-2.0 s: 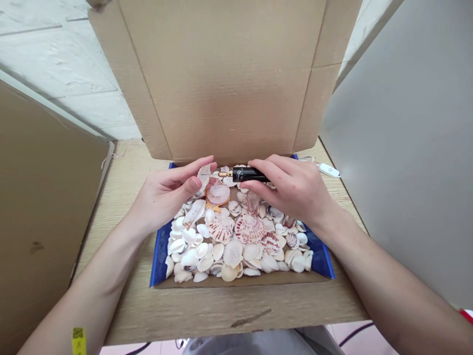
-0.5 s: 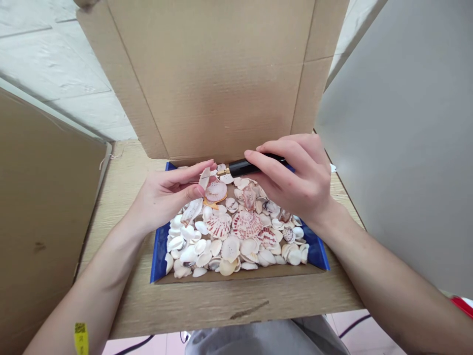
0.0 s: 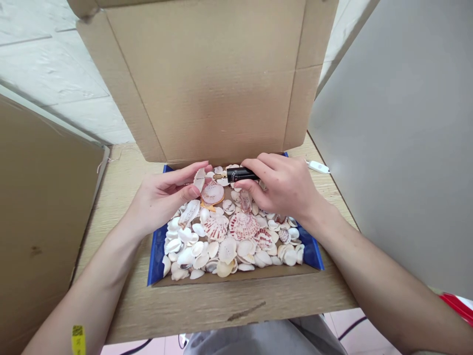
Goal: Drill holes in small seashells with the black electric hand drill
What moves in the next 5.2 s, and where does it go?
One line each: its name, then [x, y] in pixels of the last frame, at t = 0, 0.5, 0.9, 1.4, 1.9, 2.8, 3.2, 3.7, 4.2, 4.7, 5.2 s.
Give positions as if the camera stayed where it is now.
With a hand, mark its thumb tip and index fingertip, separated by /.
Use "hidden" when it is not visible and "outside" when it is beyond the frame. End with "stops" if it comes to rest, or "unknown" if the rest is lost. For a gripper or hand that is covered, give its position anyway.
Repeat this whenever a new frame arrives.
black electric hand drill: [245, 175] [243, 170] [244, 170] [244, 171] [246, 175] [245, 173] [244, 169] [246, 169] [245, 169] [245, 170] [239, 182]
small white seashell: [200, 179] [202, 183] [200, 183] [199, 182] [200, 183] [197, 182] [199, 183] [198, 183] [196, 180] [194, 179] [211, 189]
left hand: [206, 188]/[208, 164] [209, 190]/[211, 168] [208, 190]/[211, 167] [208, 189]/[210, 166] [211, 193]/[211, 170] [205, 194]/[206, 166] [207, 195]/[209, 168] [205, 194]/[208, 168] [202, 188]/[204, 164] [199, 184]/[201, 161] [214, 210]/[219, 184]
right hand: [236, 181]/[245, 168] [247, 168]/[239, 162] [240, 174]/[242, 159] [238, 179]/[243, 161] [236, 182]/[247, 170] [234, 181]/[247, 169] [239, 175]/[244, 160] [240, 174]/[243, 160] [239, 176]/[244, 163] [237, 177]/[243, 165] [230, 193]/[240, 180]

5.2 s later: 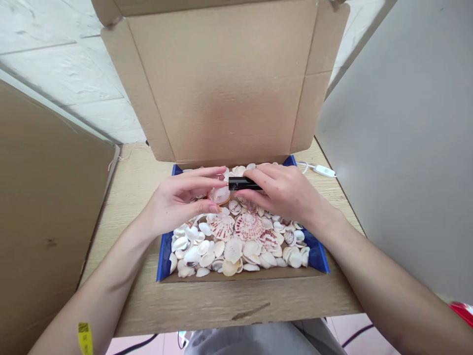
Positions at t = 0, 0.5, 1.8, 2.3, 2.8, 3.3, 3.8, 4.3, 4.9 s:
black electric hand drill: [246, 183] [247, 183] [251, 170] [252, 168] [254, 167] [253, 171] stops
small white seashell: [220, 189] [215, 185] [205, 180] [207, 182] [212, 187] stops
left hand: [222, 209]/[228, 184] [221, 195]/[221, 166] [205, 180]/[215, 165] [208, 184]/[219, 168] [220, 195]/[226, 176] [217, 191]/[224, 175] [217, 190]/[223, 174] [217, 189]/[224, 176] [218, 192]/[223, 170]
right hand: [237, 193]/[247, 181] [238, 194]/[246, 179] [243, 179]/[252, 164] [246, 175]/[250, 160] [256, 168]/[256, 157] [245, 181]/[252, 165] [247, 178]/[251, 162] [241, 184]/[253, 170] [255, 176]/[253, 164]

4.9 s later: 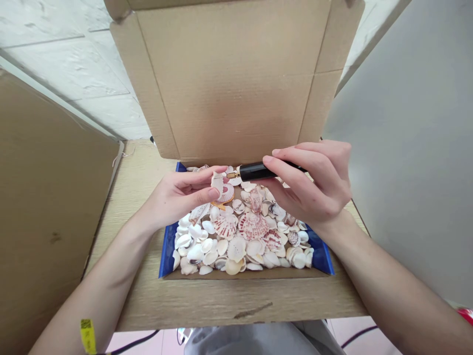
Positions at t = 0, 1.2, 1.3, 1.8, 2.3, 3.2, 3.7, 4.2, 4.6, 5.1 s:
black electric hand drill: [258, 172] [249, 184] [248, 184] [248, 183] [256, 168] [254, 172] stops
small white seashell: [217, 183] [219, 183] [218, 181] [217, 180] [207, 168] [211, 175] [215, 186] [214, 185] [213, 184] [215, 190]
left hand: [224, 190]/[229, 168] [224, 195]/[227, 165] [225, 196]/[227, 162] [223, 196]/[225, 163] [213, 179]/[212, 149] [212, 181]/[217, 154] [218, 193]/[227, 168] [219, 195]/[228, 167] [218, 192]/[227, 166] [219, 198]/[229, 173]
right hand: [261, 175]/[261, 163] [241, 197]/[251, 179] [241, 197]/[252, 179] [241, 196]/[252, 178] [248, 178]/[259, 166] [247, 182]/[257, 169] [260, 174]/[259, 167] [248, 181]/[259, 168] [248, 183]/[256, 169] [260, 174]/[257, 166]

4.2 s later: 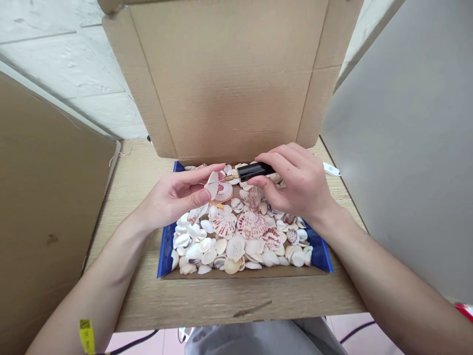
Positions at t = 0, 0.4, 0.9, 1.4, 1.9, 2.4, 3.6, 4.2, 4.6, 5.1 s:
small white seashell: [212, 184] [211, 183] [213, 189] [213, 185] [213, 186] [214, 188] [212, 184] [207, 175] [211, 182] [210, 181]
left hand: [217, 194]/[226, 166] [216, 191]/[225, 165] [217, 196]/[228, 171] [216, 193]/[227, 168] [218, 193]/[227, 168] [220, 198]/[228, 171] [218, 188]/[224, 166] [212, 186]/[214, 156] [220, 188]/[222, 166] [219, 185]/[221, 164]
right hand: [246, 180]/[257, 167] [246, 181]/[255, 167] [258, 172]/[255, 165] [249, 179]/[255, 161] [248, 180]/[253, 164] [252, 178]/[251, 162] [262, 168]/[257, 167] [248, 180]/[254, 169] [258, 169]/[256, 162] [249, 179]/[255, 165]

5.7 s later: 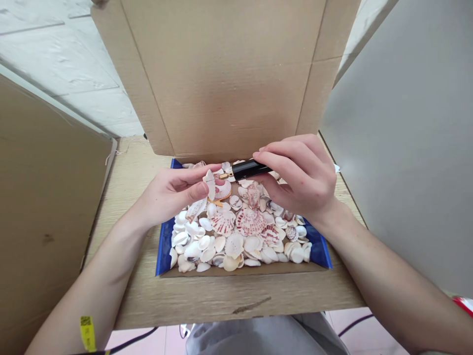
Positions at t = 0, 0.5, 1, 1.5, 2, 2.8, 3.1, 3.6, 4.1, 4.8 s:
black electric hand drill: [251, 169] [247, 173] [244, 178] [244, 179] [243, 179] [247, 170] [252, 163] [250, 167] [250, 165] [252, 164]
small white seashell: [210, 183] [208, 181] [213, 182] [213, 181] [213, 178] [207, 169] [204, 167] [206, 170] [206, 171] [211, 181]
left hand: [216, 185]/[223, 167] [216, 185]/[219, 162] [223, 196]/[226, 165] [222, 198]/[226, 164] [220, 191]/[221, 161] [215, 179]/[216, 154] [211, 176]/[213, 153] [212, 179]/[217, 155] [214, 179]/[216, 155] [218, 191]/[225, 165]
right hand: [253, 171]/[250, 159] [242, 184]/[249, 166] [241, 187]/[246, 170] [239, 189]/[245, 173] [239, 191]/[247, 173] [244, 180]/[251, 166] [246, 175]/[255, 160] [247, 175]/[254, 163] [247, 174]/[253, 162] [252, 171]/[249, 155]

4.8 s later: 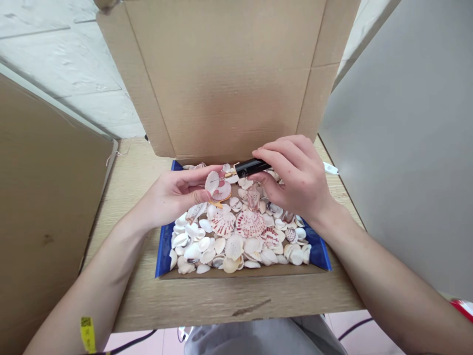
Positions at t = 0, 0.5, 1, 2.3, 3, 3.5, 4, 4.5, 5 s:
black electric hand drill: [253, 166] [252, 169] [254, 165] [245, 175] [243, 180] [249, 166] [251, 163] stops
small white seashell: [212, 182] [212, 183] [212, 180] [212, 181] [214, 181] [206, 175] [204, 174] [208, 179] [212, 183]
left hand: [219, 193]/[226, 167] [221, 192]/[226, 169] [221, 192]/[224, 166] [221, 193]/[225, 169] [220, 190]/[223, 168] [208, 171]/[214, 158] [201, 167]/[215, 160] [207, 176]/[219, 162] [213, 181]/[225, 167]
right hand: [252, 173]/[249, 157] [252, 171]/[251, 162] [249, 176]/[252, 158] [242, 186]/[249, 168] [238, 192]/[248, 176] [245, 175]/[253, 161] [247, 174]/[253, 157] [253, 168]/[253, 155] [257, 165]/[254, 158]

